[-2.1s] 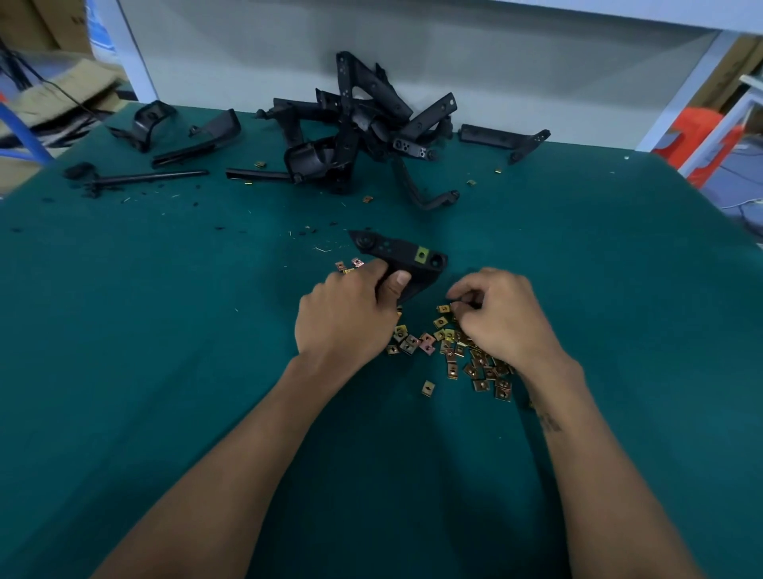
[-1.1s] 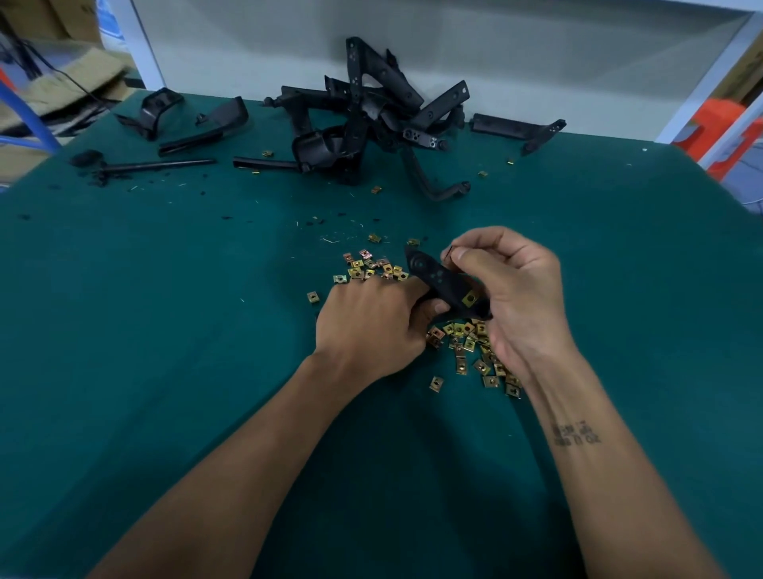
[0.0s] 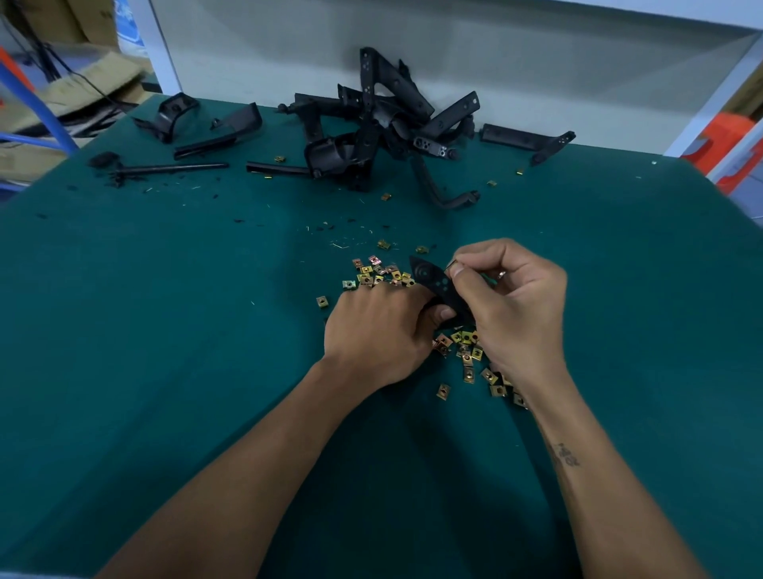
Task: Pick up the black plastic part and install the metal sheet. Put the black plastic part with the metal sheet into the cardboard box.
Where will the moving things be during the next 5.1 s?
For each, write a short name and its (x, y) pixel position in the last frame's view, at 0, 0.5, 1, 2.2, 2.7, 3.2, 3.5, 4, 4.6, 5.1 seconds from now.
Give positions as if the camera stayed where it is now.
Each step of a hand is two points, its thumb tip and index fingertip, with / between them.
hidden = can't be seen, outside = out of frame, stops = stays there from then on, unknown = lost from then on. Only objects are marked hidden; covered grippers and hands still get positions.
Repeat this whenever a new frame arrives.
black angled plastic part: (440, 288) (436, 286) (434, 284) (441, 283) (435, 281) (440, 289) (449, 288) (475, 252) outside hidden
small brass metal clip: (451, 265) (450, 269) (447, 268) (448, 267) (444, 267) (440, 282) (437, 275) (425, 231) hidden hidden
left hand: (452, 303)/(420, 312) (448, 301)/(414, 317) (448, 299)/(417, 319) (449, 298)/(420, 314) (444, 296)/(418, 313) (444, 296)/(421, 308) (443, 291)/(419, 304) (468, 266)/(470, 294) outside unknown
right hand: (455, 265)/(459, 267) (454, 274)/(458, 283) (452, 272)/(458, 283) (453, 262)/(459, 265) (452, 264)/(456, 270) (461, 276)/(443, 287) (475, 276)/(442, 277) (441, 355)/(438, 349) outside outside

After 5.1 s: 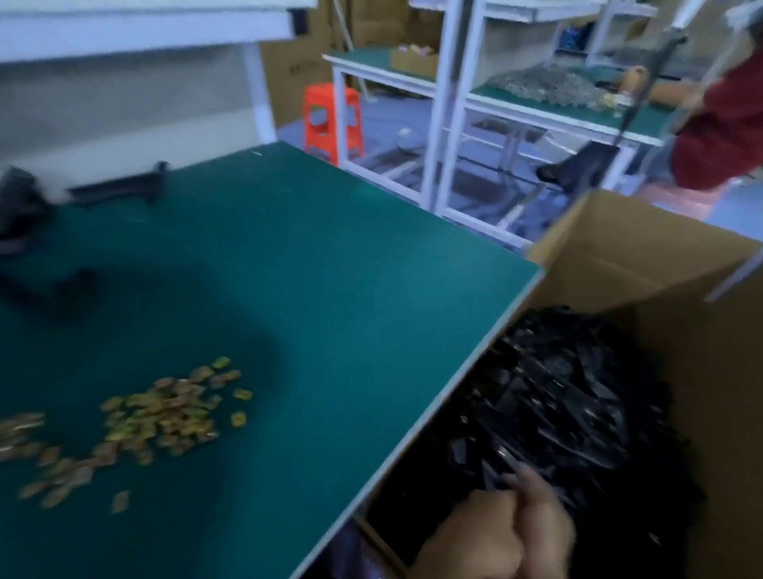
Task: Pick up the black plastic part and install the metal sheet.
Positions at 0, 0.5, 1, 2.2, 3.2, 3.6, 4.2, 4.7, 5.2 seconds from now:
black angled plastic part: (42, 298) (42, 298) (41, 286) outside (14, 419) (18, 421) (19, 418) (18, 419) (8, 426)
small brass metal clip: hidden hidden hidden hidden (79, 369) (56, 349) (33, 384) (43, 388) (34, 414)
right hand: (625, 576)/(608, 574) (155, 335)/(120, 343) (90, 311)/(78, 301) (124, 339)/(85, 340) (85, 360)/(75, 365) (64, 356)/(44, 346) (34, 384)/(35, 375) (43, 381)/(40, 384) (26, 376)/(32, 406)

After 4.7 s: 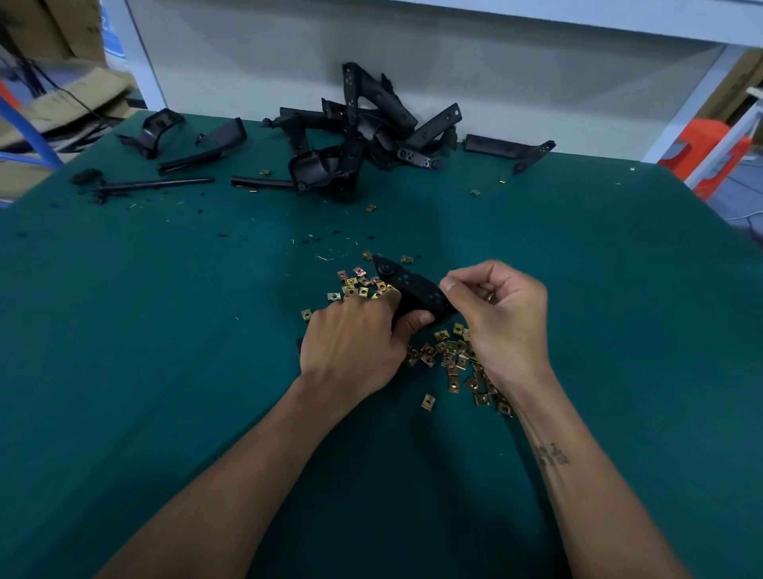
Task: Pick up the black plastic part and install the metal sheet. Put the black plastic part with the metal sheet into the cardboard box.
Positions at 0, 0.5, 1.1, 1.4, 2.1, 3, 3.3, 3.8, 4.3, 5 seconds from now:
black angled plastic part: (414, 294) (412, 296) (412, 292) (414, 292) (438, 310) (440, 316) (427, 307) (430, 313) (429, 310) (683, 361)
small brass metal clip: (444, 285) (436, 302) (434, 293) (435, 295) (461, 322) (463, 335) (455, 324) (459, 330) (552, 351) (714, 387)
small brass metal clip: hidden hidden hidden hidden (478, 262) (444, 290) (432, 287) (432, 297) (418, 295) (683, 338)
left hand: (431, 310)/(391, 312) (428, 314)/(397, 307) (428, 309)/(390, 319) (428, 312)/(390, 321) (452, 326)/(424, 320) (457, 338)/(432, 315) (450, 329)/(415, 320) (447, 327)/(404, 335) (434, 318)/(399, 333) (715, 399)/(598, 358)
right hand: (443, 280)/(448, 283) (454, 273)/(436, 294) (459, 331)/(451, 323) (463, 315)/(458, 305) (478, 266)/(475, 250) (444, 288)/(446, 281) (433, 279)/(437, 280) (446, 287)/(449, 302) (431, 303)/(420, 298) (713, 411)/(739, 404)

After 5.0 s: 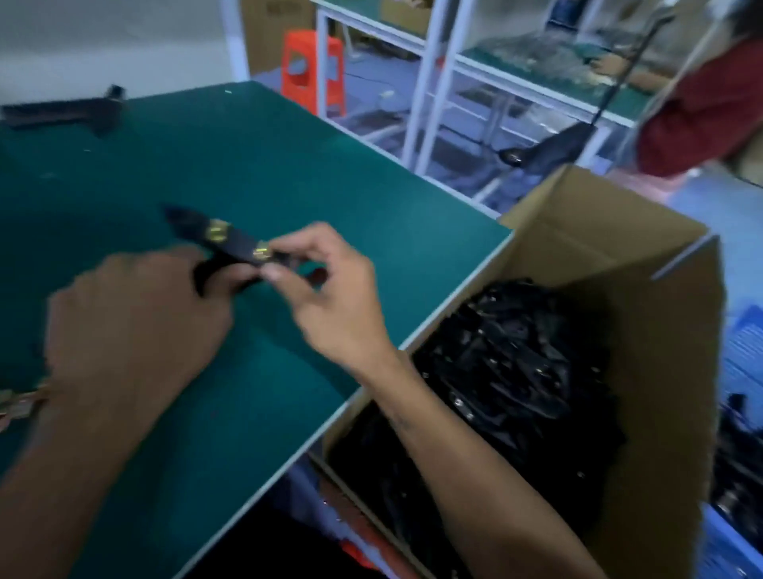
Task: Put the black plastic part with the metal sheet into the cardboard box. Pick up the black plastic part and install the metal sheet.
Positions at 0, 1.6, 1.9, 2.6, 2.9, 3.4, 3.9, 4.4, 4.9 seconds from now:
left hand: (255, 262)/(200, 280) (77, 264)/(104, 256) outside outside outside outside outside outside outside
right hand: (269, 269)/(275, 255) (187, 255)/(152, 249) outside outside outside outside outside outside outside

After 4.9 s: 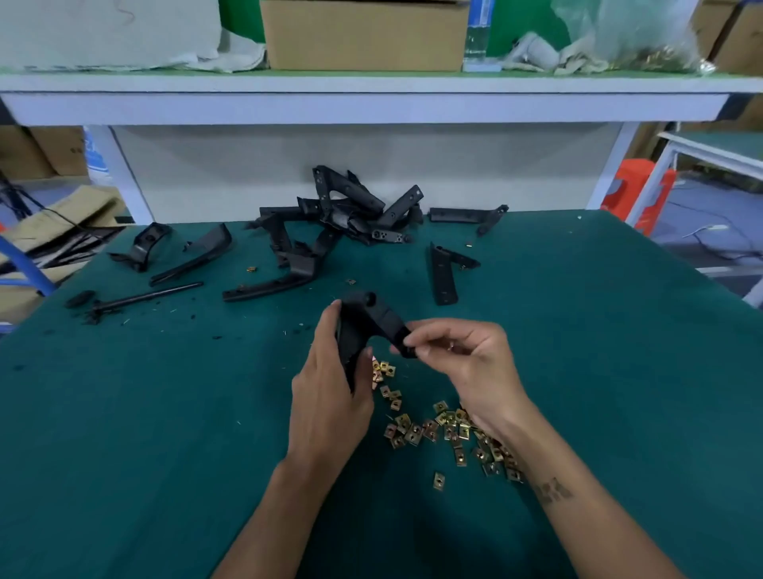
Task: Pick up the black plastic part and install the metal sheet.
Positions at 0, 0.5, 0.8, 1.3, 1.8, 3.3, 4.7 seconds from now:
black angled plastic part: (362, 320) (346, 329) (346, 333) (357, 333) (363, 332) (364, 335) (353, 334)
small brass metal clip: hidden hidden hidden (415, 330) (403, 329) (405, 340) (387, 347)
left hand: (366, 348)/(336, 301) (356, 353)/(335, 329) (356, 356)/(332, 329) (365, 352)/(347, 326) (367, 342)/(349, 321) (371, 348)/(355, 354) (363, 345)/(346, 357)
right hand: (416, 350)/(407, 345) (381, 370)/(381, 370) (388, 369)/(401, 372) (414, 331)/(415, 322) (400, 330)/(404, 322) (405, 342)/(411, 339) (395, 334)/(394, 359)

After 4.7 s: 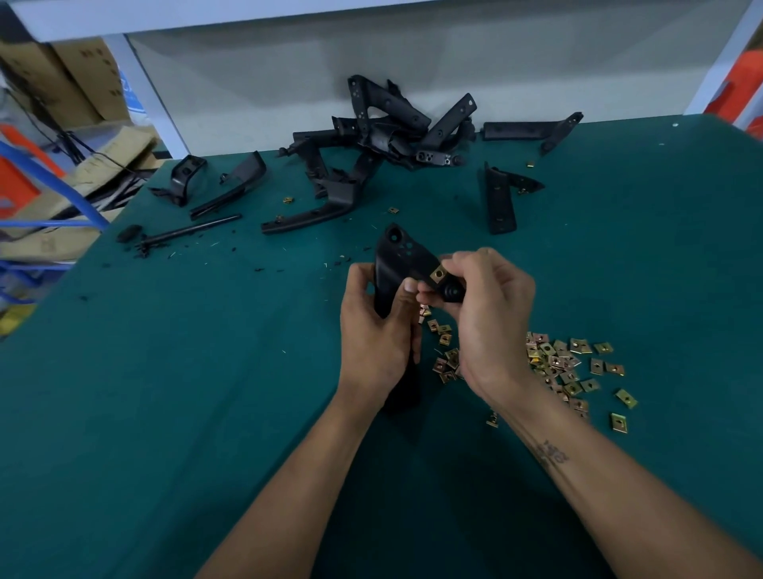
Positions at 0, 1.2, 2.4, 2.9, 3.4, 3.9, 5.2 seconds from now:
black angled plastic part: (398, 260) (412, 257) (373, 249) (368, 252) (438, 268) (440, 267) (432, 272)
small brass metal clip: (438, 275) (460, 269) (411, 246) (409, 249) (482, 287) (485, 288) hidden
small brass metal clip: hidden hidden hidden hidden (482, 244) (468, 243) (453, 260)
left hand: (409, 274)/(391, 287) (415, 271)/(409, 274) (378, 262)/(378, 271) (375, 266)/(379, 279) (441, 284)/(441, 278) stops
right hand: (447, 259)/(445, 288) (458, 274)/(458, 289) (463, 263)/(450, 275) (443, 322)/(440, 327) (484, 244)/(479, 237) (466, 240)/(479, 235) (462, 242)/(459, 247)

